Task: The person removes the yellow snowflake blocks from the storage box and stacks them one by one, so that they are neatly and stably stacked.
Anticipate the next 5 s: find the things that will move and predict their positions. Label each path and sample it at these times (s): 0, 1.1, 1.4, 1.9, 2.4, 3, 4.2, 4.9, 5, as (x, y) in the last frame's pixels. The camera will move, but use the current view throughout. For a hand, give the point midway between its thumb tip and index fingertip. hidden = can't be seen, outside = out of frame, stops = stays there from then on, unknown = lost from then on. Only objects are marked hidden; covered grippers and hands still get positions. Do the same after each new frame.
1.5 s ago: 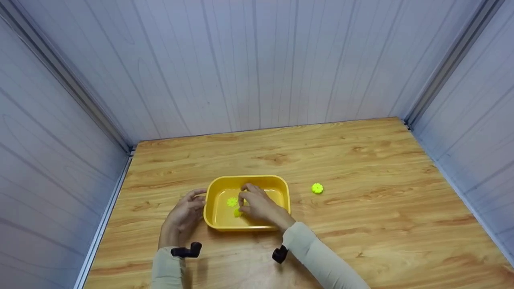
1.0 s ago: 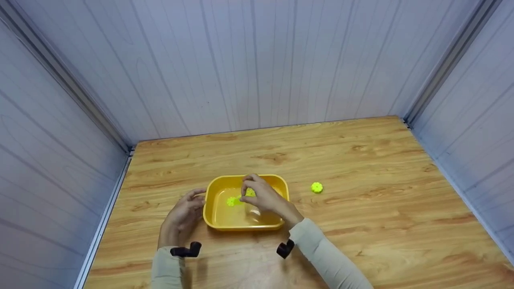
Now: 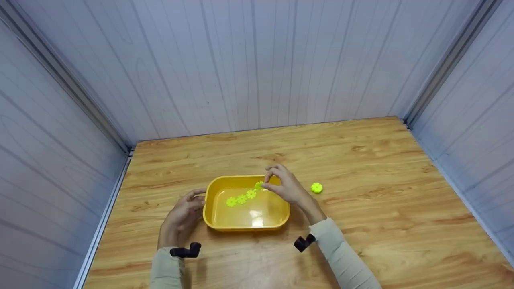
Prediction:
yellow snowflake block: (259, 186) (283, 183) (292, 181) (309, 183) (316, 186) stops
right hand: (262, 183) (286, 179) (296, 178) (312, 180) (319, 184) (320, 182) (312, 178) (281, 178) (276, 179)

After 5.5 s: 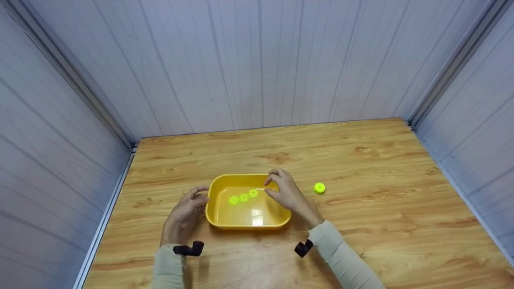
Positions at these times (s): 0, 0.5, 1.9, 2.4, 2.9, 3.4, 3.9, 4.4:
yellow snowflake block: (253, 193) (253, 193) (255, 201) (256, 204) (257, 199) (259, 192) (269, 182) (281, 177)
right hand: (263, 187) (255, 190) (254, 196) (254, 199) (255, 195) (259, 188) (271, 178) (283, 174)

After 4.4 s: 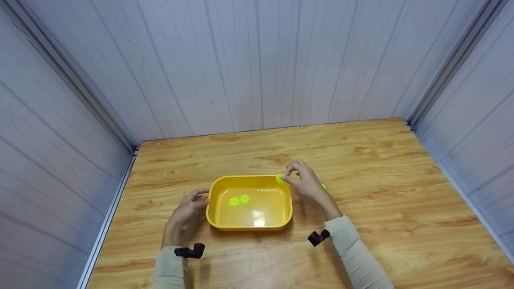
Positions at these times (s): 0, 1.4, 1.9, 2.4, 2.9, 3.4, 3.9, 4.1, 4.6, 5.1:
yellow snowflake block: (280, 178) (316, 181) (320, 186) stops
right hand: (282, 175) (319, 178) (322, 183) (321, 183) (320, 179) (304, 171) (282, 170) (274, 170) (253, 181) (245, 190)

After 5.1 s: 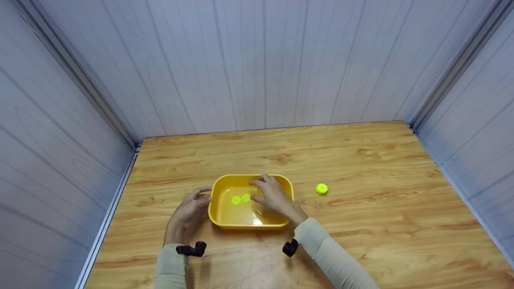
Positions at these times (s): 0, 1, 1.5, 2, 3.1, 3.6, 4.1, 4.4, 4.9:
yellow snowflake block: (246, 197) (246, 201) (248, 203) (246, 203) (262, 182) (276, 175) (288, 173) (300, 172) (316, 178)
right hand: (247, 189) (246, 199) (249, 201) (249, 200) (264, 180) (278, 172) (291, 171) (302, 170) (318, 176)

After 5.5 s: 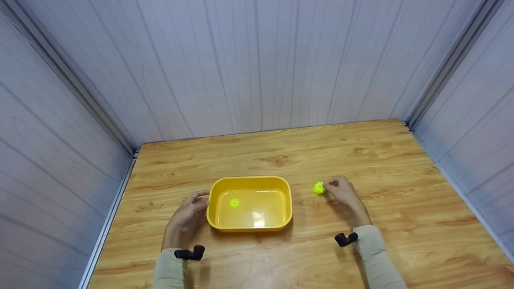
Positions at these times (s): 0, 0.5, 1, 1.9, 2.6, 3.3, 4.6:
right hand: (323, 183) (323, 184) (323, 182) (295, 173) (262, 181) (244, 193) (237, 204)

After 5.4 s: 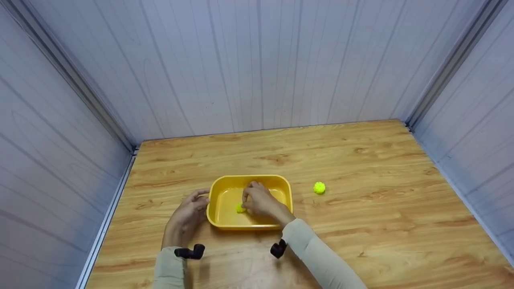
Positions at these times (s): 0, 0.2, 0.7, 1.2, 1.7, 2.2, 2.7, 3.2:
yellow snowflake block: (240, 209) (241, 205) (248, 195) (264, 186) (283, 182) (307, 179) (320, 183) (319, 185)
right hand: (241, 203) (241, 200) (249, 190) (267, 183) (287, 179) (311, 177) (322, 180) (324, 183)

